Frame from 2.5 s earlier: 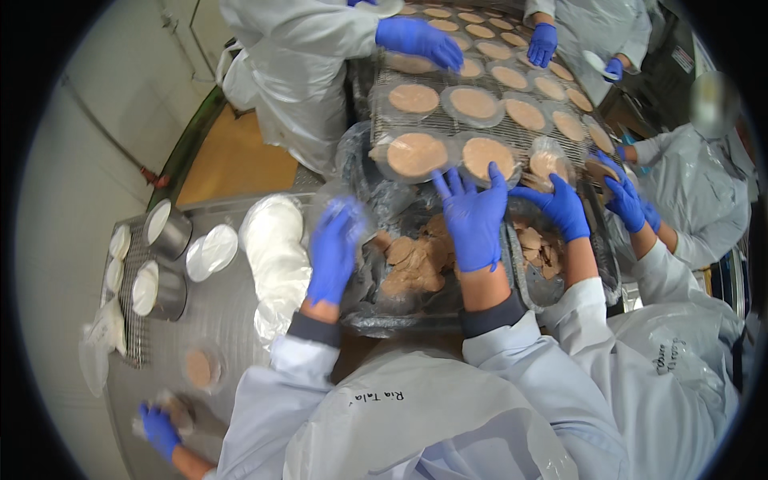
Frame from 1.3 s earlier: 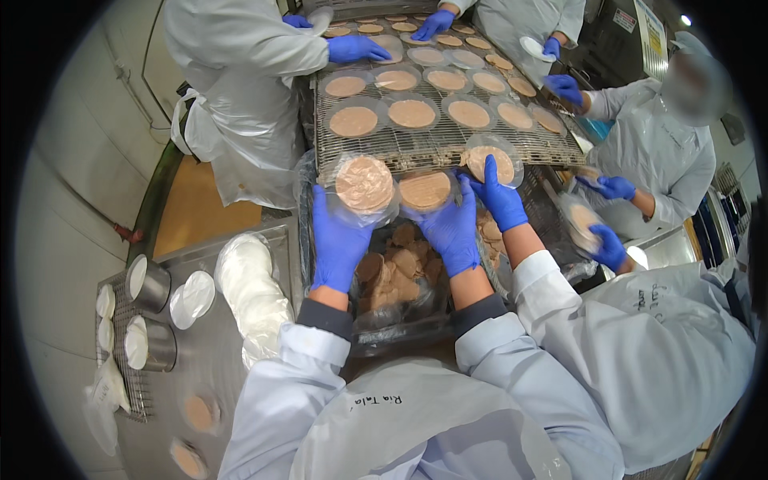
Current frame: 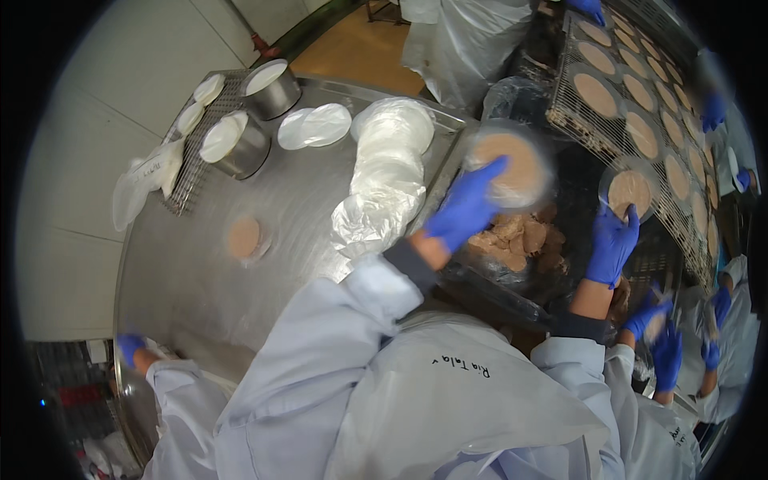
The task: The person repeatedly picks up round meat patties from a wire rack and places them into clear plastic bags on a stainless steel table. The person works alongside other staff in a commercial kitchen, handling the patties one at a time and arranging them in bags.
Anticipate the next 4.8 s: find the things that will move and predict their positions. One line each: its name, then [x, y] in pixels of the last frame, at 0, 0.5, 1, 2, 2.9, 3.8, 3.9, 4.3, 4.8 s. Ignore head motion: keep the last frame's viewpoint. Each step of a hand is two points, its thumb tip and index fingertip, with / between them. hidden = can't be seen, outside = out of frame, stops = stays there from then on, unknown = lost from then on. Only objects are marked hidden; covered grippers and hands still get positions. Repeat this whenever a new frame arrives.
patty stack with plastic sheets: [506, 168] [200, 307] hidden hidden hidden hidden hidden hidden hidden
patty stack with plastic sheets: [629, 193] [565, 170] [633, 184] [560, 172] [295, 192] [284, 214] stops
patty stack with plastic sheets: hidden hidden hidden hidden [591, 117] [575, 182] [556, 175] [539, 152] [536, 155]
left hand: [496, 161]/[502, 157] [370, 233]/[372, 225] [560, 133]/[569, 130] [532, 139]/[553, 149] [303, 195]/[302, 181] [560, 162]/[568, 164] [541, 156]/[554, 160] [518, 125]/[545, 133] [527, 148]/[533, 143]
right hand: [631, 203]/[626, 188] [573, 183]/[567, 170] [639, 198]/[627, 183] [638, 211]/[621, 197] [606, 174]/[584, 159] [654, 213]/[650, 203] [666, 202]/[659, 190] [641, 205]/[622, 183] [666, 199]/[644, 167]

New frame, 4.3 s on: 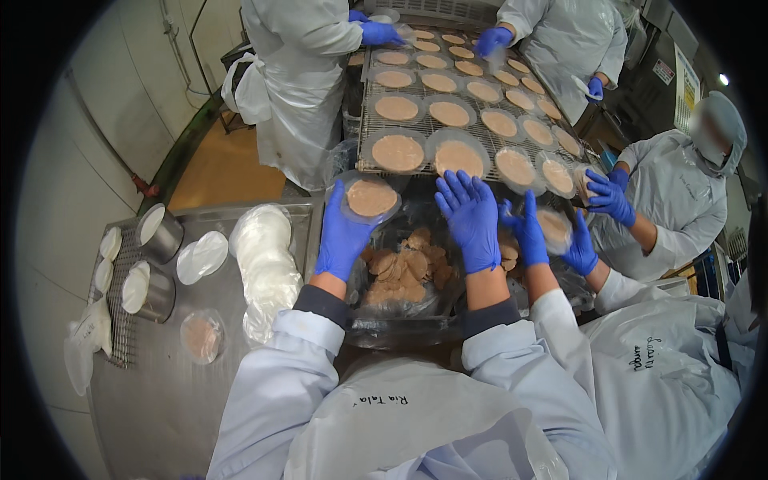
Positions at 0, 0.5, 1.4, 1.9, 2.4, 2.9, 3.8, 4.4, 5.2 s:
patty stack with plastic sheets: [371, 197] [372, 200] [392, 172] [194, 319] hidden hidden hidden hidden hidden
patty stack with plastic sheets: hidden hidden [390, 121] [390, 121] [390, 121] [384, 180] [366, 176] [171, 349] [155, 392]
patty stack with plastic sheets: hidden hidden hidden hidden hidden hidden hidden [396, 134] [414, 173]
left hand: [344, 185]/[371, 179] [362, 199]/[369, 191] [381, 163]/[395, 161] [194, 327]/[195, 319] [318, 201]/[323, 194] [370, 190]/[378, 184] [394, 183]/[397, 174] [197, 324]/[199, 316] [386, 167]/[407, 164]
right hand: [479, 180]/[457, 175] [491, 161]/[462, 150] [482, 184]/[467, 182] [415, 214]/[406, 206] [486, 169]/[461, 171] [467, 176]/[448, 169] [466, 173]/[467, 152] [402, 181]/[397, 178] [482, 167]/[477, 163]

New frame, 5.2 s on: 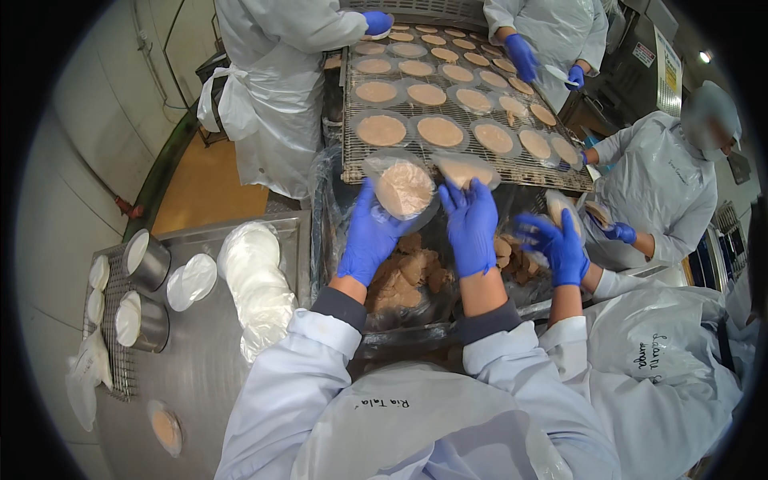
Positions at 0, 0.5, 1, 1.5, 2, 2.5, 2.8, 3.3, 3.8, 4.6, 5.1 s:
patty stack with plastic sheets: [404, 190] [364, 223] [384, 187] [330, 227] [379, 177] [207, 357] [198, 368] stops
patty stack with plastic sheets: hidden hidden hidden [448, 147] [447, 167] [439, 210] [400, 212] [449, 175] [401, 207] [379, 193] [220, 368]
left hand: [375, 185]/[396, 179] [324, 212]/[362, 207] [370, 192]/[378, 186] [313, 230]/[322, 218] [369, 178]/[377, 170] [238, 341]/[241, 328] [258, 350]/[256, 344] [384, 203]/[378, 186] [366, 192]/[393, 186] [374, 194]/[380, 186] [231, 373]/[224, 360]
right hand: [474, 179]/[468, 173] [473, 172]/[451, 163] [477, 193]/[448, 184] [372, 162]/[397, 133] [465, 183]/[448, 180] [444, 216]/[438, 209] [410, 218]/[403, 212] [463, 180]/[451, 176] [410, 202]/[421, 180] [470, 190]/[465, 180] [374, 209]/[348, 214]

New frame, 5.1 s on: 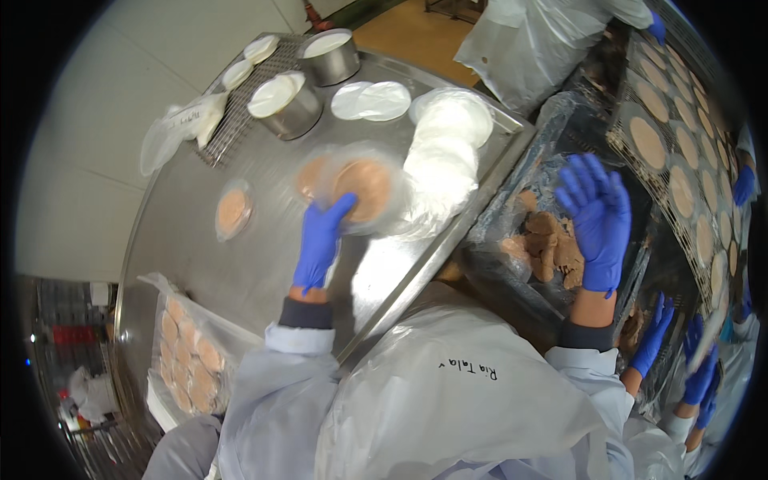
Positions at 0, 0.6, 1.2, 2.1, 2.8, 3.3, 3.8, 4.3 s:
patty stack with plastic sheets: [360, 190] [327, 226] stops
patty stack with plastic sheets: [647, 142] [647, 142] [611, 192] [596, 183] [639, 185] [473, 158] [232, 208] [232, 208]
patty stack with plastic sheets: hidden hidden hidden hidden hidden [705, 181] [705, 181] [685, 212]
left hand: [363, 202]/[362, 186] [428, 180]/[436, 171] [586, 166]/[595, 169] [572, 162]/[577, 162] [618, 138]/[625, 152] [451, 188]/[451, 160] [470, 136]/[473, 121] [622, 170]/[623, 159]
right hand: [615, 180]/[586, 162] [671, 214]/[659, 191] [694, 222]/[683, 206] [708, 217]/[713, 204] [659, 230]/[645, 213] [597, 226]/[599, 218] [663, 227]/[655, 209] [655, 234]/[648, 215]

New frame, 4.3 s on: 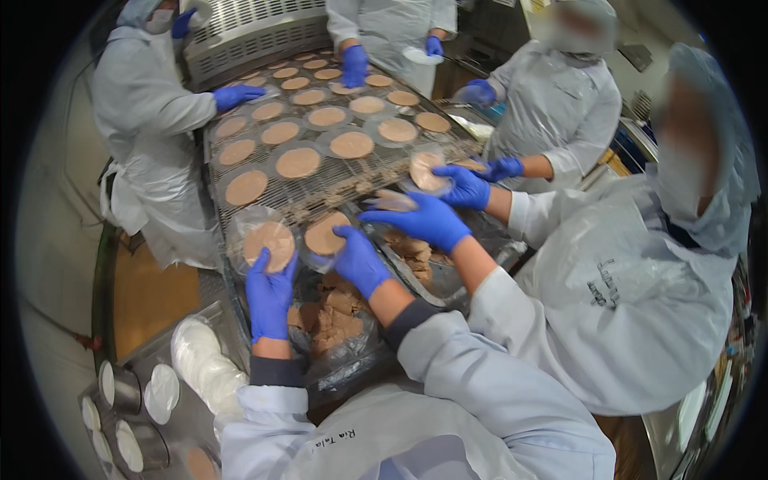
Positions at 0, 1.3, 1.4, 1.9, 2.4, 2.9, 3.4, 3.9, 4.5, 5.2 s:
patty stack with plastic sheets: [268, 246] [191, 336] [178, 362] outside stops
patty stack with plastic sheets: hidden hidden hidden [274, 207] [283, 242] [276, 287] [268, 239] [285, 268] [264, 252] outside
patty stack with plastic sheets: hidden hidden hidden hidden hidden hidden hidden [282, 210] [282, 210] [256, 298]
left hand: [264, 249]/[263, 236] [239, 294]/[249, 277] [232, 318]/[239, 304] outside [259, 259]/[258, 244] [239, 296]/[255, 273] [271, 254]/[270, 242] [246, 291]/[248, 274] [246, 240]/[260, 228] [225, 458]/[223, 452]
right hand: [336, 226]/[324, 221] [309, 221]/[303, 211] [248, 294]/[244, 284] [295, 212]/[309, 214] [332, 222]/[324, 217] [321, 205]/[303, 210] [358, 203]/[326, 206] [320, 221]/[284, 228] [348, 201]/[340, 202] [305, 261]/[299, 258]

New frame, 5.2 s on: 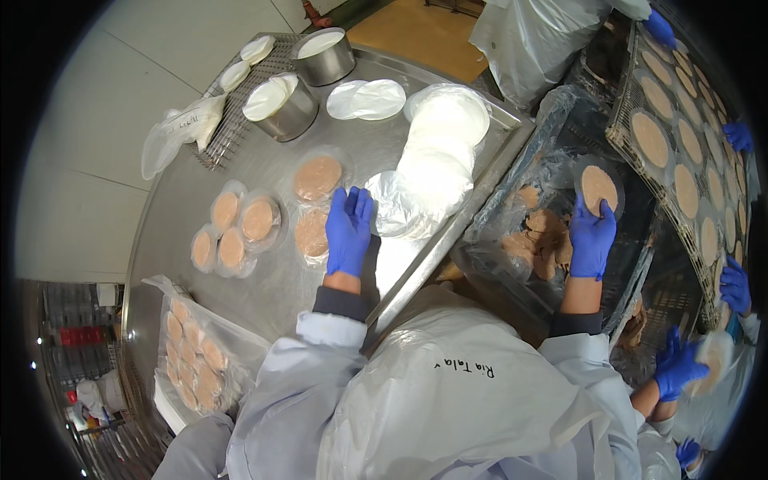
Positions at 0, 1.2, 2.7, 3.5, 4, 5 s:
patty stack with plastic sheets: [599, 190] [563, 175] [291, 191] stops
patty stack with plastic sheets: hidden hidden [640, 147] [582, 165] [611, 158] [572, 153]
left hand: [344, 194]/[348, 187] [330, 175]/[325, 173] [383, 175]/[385, 168] [568, 146]/[581, 151] [604, 125]/[615, 134] [546, 124]/[561, 132]
right hand: [604, 202]/[599, 191] [580, 186]/[569, 171] [672, 204]/[655, 189] [682, 195]/[670, 179] [682, 249]/[670, 221] [618, 178]/[617, 164]

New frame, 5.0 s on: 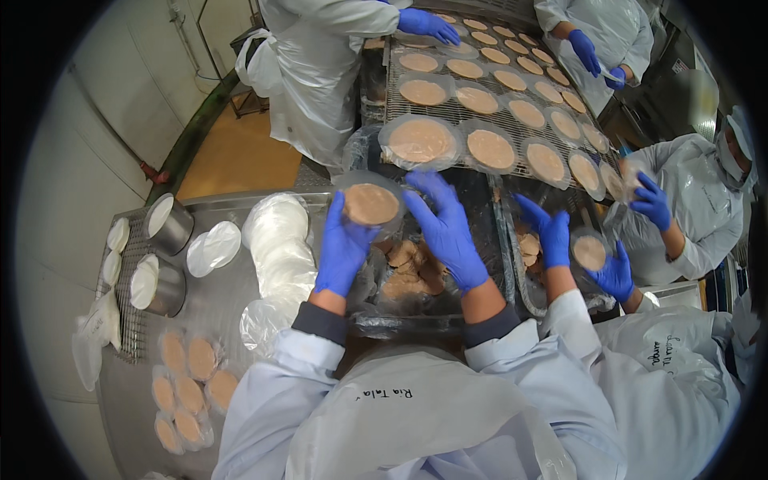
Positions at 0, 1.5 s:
patty stack with plastic sheets: [370, 203] [204, 355]
left hand: [340, 195]/[361, 188] [399, 194]/[392, 182]
right hand: [413, 193]/[413, 178] [503, 170]/[486, 163]

